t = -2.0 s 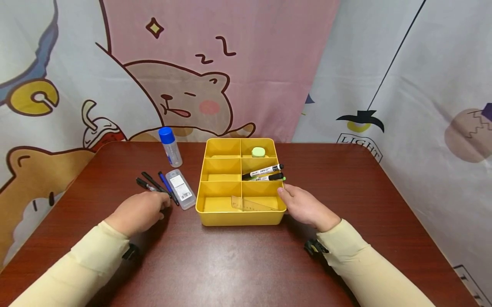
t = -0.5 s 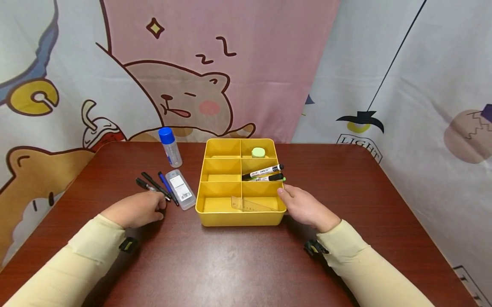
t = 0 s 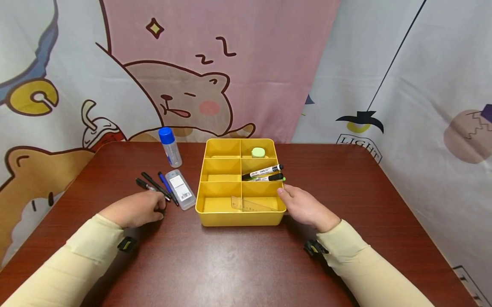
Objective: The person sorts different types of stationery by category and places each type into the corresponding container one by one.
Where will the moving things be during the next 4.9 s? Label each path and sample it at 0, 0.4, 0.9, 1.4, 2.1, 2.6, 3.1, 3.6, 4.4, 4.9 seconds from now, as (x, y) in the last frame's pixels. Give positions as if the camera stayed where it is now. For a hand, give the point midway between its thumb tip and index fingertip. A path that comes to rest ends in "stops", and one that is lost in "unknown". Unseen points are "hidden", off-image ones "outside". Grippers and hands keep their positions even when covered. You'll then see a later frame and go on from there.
clear plastic straight ruler: hidden hidden hidden (150, 214) (140, 219) (142, 217) (141, 220) (141, 217) (145, 219) (146, 217)
left hand: (163, 216) (165, 216) (165, 215) (146, 219) (115, 232) (116, 225) (126, 216) (135, 214) (143, 218) (148, 222)

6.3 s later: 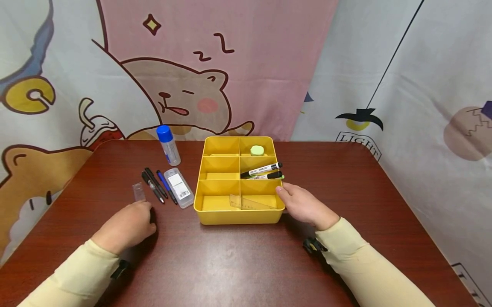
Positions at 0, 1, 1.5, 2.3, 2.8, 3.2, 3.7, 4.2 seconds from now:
clear plastic straight ruler: (140, 194) (144, 194) (142, 196) (131, 189) (157, 177) (201, 179) (237, 185) (247, 191)
left hand: (150, 222) (148, 221) (143, 224) (126, 212) (140, 192) (180, 190) (209, 188) (225, 192)

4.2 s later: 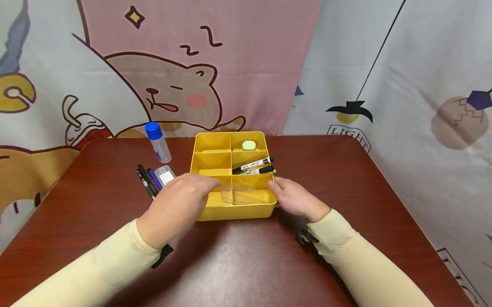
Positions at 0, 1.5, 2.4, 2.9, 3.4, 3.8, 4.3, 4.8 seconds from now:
clear plastic straight ruler: (239, 187) (246, 199) (251, 199) (251, 200) (244, 198) stops
left hand: (216, 188) (237, 201) (241, 205) (242, 204) (228, 189) (181, 160) (146, 162) (138, 167)

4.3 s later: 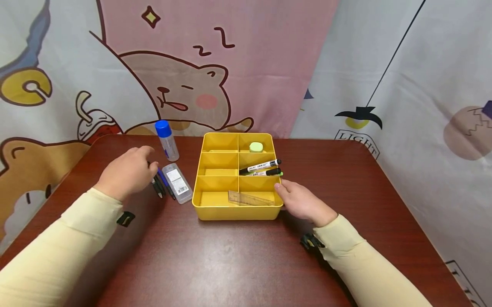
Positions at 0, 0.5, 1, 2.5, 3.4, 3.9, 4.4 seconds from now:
black gel pen: (157, 188) (157, 188) (157, 188) (157, 188) (154, 190) (151, 192) (138, 202)
left hand: (156, 159) (147, 164) (149, 170) (156, 174) (151, 177) (150, 182) (147, 184)

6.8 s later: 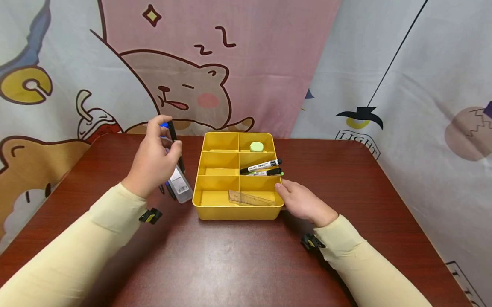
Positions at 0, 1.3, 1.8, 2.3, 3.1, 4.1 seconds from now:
black gel pen: (176, 145) (194, 162) (195, 170) (198, 176) (208, 185) (215, 188)
left hand: (177, 129) (193, 149) (194, 161) (198, 168) (206, 182) (208, 183)

